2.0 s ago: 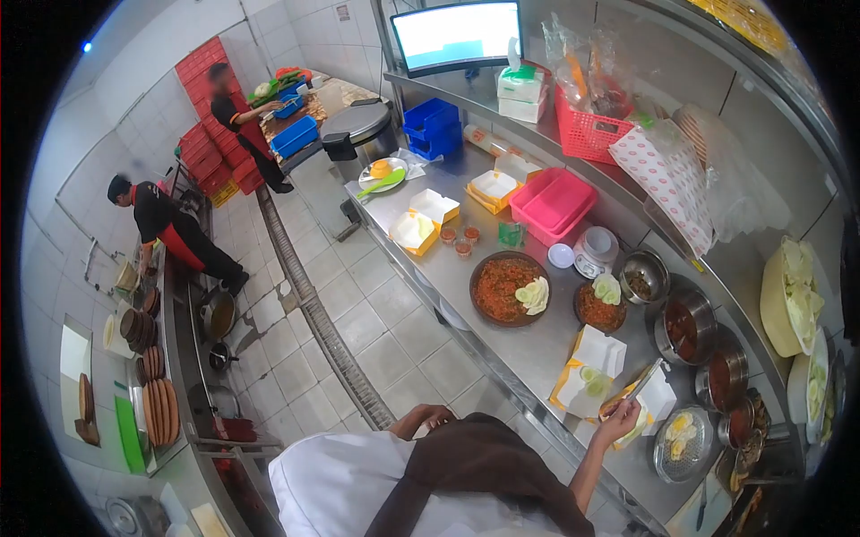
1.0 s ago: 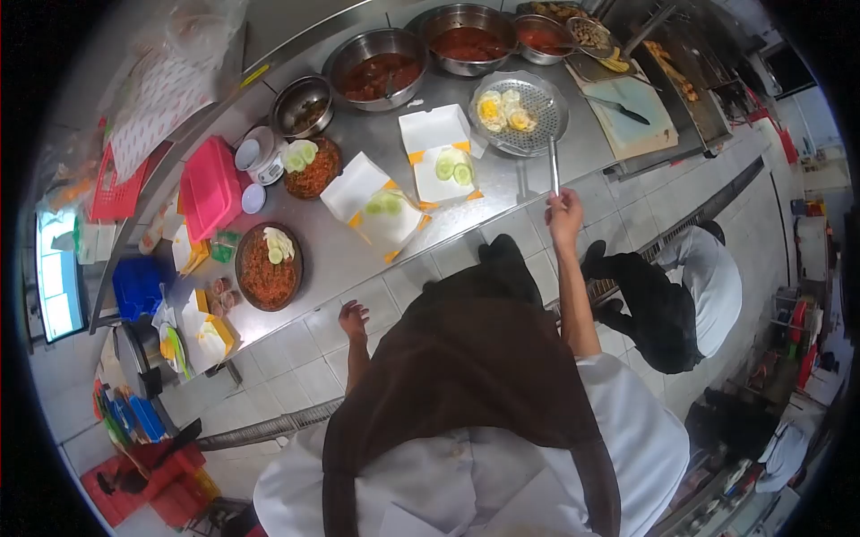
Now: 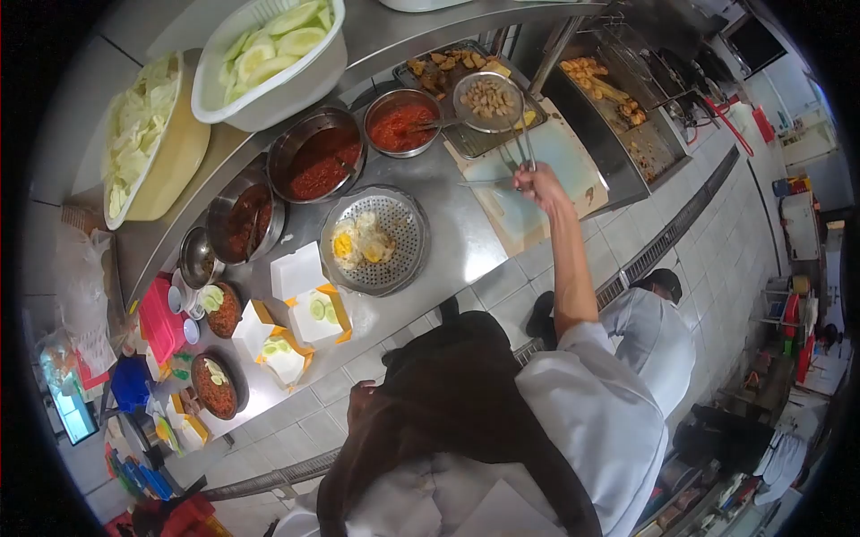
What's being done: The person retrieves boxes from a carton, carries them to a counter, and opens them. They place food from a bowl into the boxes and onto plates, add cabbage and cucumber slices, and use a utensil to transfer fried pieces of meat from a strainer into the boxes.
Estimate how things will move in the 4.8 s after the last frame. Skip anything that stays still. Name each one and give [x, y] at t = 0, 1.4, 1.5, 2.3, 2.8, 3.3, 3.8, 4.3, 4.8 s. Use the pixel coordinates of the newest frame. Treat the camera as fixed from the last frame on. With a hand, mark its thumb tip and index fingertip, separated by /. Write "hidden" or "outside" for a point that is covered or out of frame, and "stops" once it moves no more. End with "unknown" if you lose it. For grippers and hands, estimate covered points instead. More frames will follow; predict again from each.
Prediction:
metal tongs: [519, 148] hidden hidden [515, 91] [487, 95] [504, 91] [368, 234] [316, 335] [312, 331]
left hand: [367, 385]/[372, 382] [310, 406]/[310, 403] [287, 406]/[286, 404] [273, 408]/[269, 404] [294, 410]/[292, 411] [289, 404]/[286, 405] [279, 408]/[273, 406] [271, 401]/[262, 397] [265, 406]/[255, 402]
right hand: [516, 173]/[519, 169] [461, 159]/[463, 152] [461, 165]/[464, 156] [524, 118]/[532, 110] [490, 107]/[492, 107] [512, 104]/[516, 100] [391, 255]/[383, 240] [332, 345]/[334, 336] [332, 339]/[325, 324]

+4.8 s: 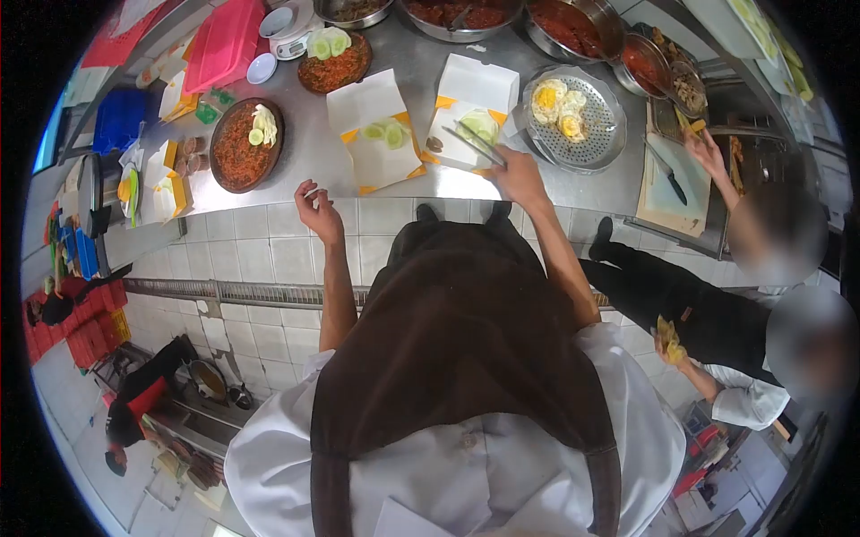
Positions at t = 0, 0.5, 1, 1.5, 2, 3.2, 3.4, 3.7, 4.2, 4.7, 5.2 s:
metal tongs: [476, 144] [701, 162] [704, 181] [740, 155] [677, 136] [586, 168] [472, 161] [493, 166] [588, 158] [551, 149] [464, 160]
left hand: [322, 193]/[310, 181] [314, 228]/[304, 222] [318, 210]/[306, 202] [329, 224]/[317, 219] [339, 257]/[327, 253] [333, 256]/[334, 248] [332, 263]/[334, 257] [328, 256]/[329, 248] [336, 263]/[339, 258] [343, 251]/[348, 250] [328, 279]/[329, 275]
right hand: [495, 166]/[495, 148] [696, 178]/[709, 166] [690, 198]/[698, 193] [737, 172]/[743, 169] [680, 160]/[684, 147] [588, 190]/[592, 174] [488, 183]/[488, 169] [511, 195]/[513, 176] [608, 173]/[606, 168] [570, 179]/[570, 159] [480, 181]/[481, 164]

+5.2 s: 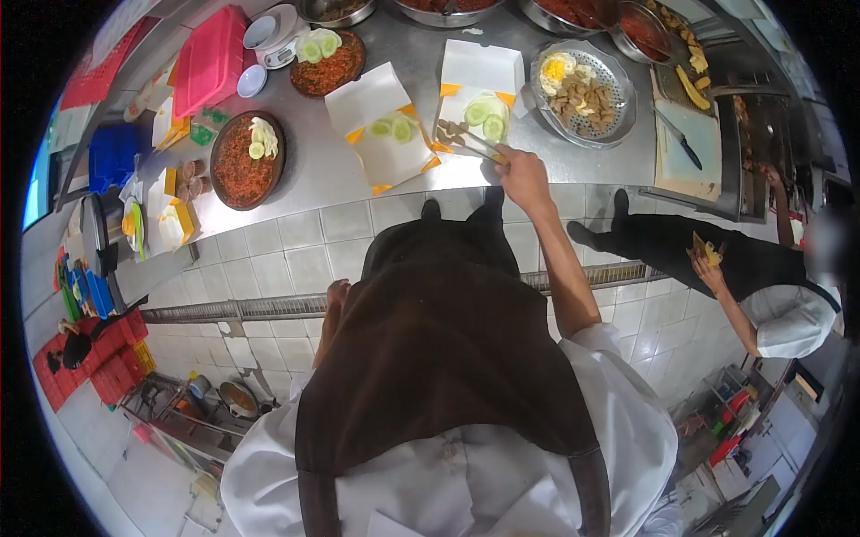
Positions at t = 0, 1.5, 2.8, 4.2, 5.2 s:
metal tongs: [480, 146] [614, 150] [593, 137] [628, 140] [617, 140]
left hand: [350, 285]/[351, 281] [356, 268]/[355, 264] [359, 271]/[356, 265] [414, 172]/[415, 179] [465, 130]/[468, 112]
right hand: [499, 167]/[498, 148] [617, 171]/[619, 156] [614, 147]/[609, 140] [647, 161]/[647, 151] [637, 159]/[635, 157]

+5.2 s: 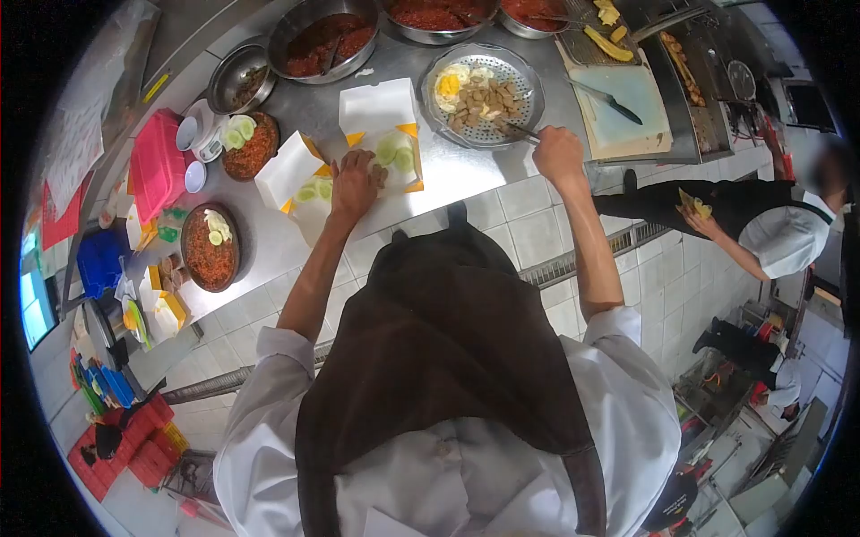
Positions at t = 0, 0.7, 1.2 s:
metal tongs: [520, 133] [519, 131] [456, 152]
left hand: [373, 175]/[371, 157] [361, 192]/[363, 174] [348, 195]/[348, 179]
right hand: [546, 144]/[545, 142] [535, 146]/[533, 137] [479, 171]/[472, 155]

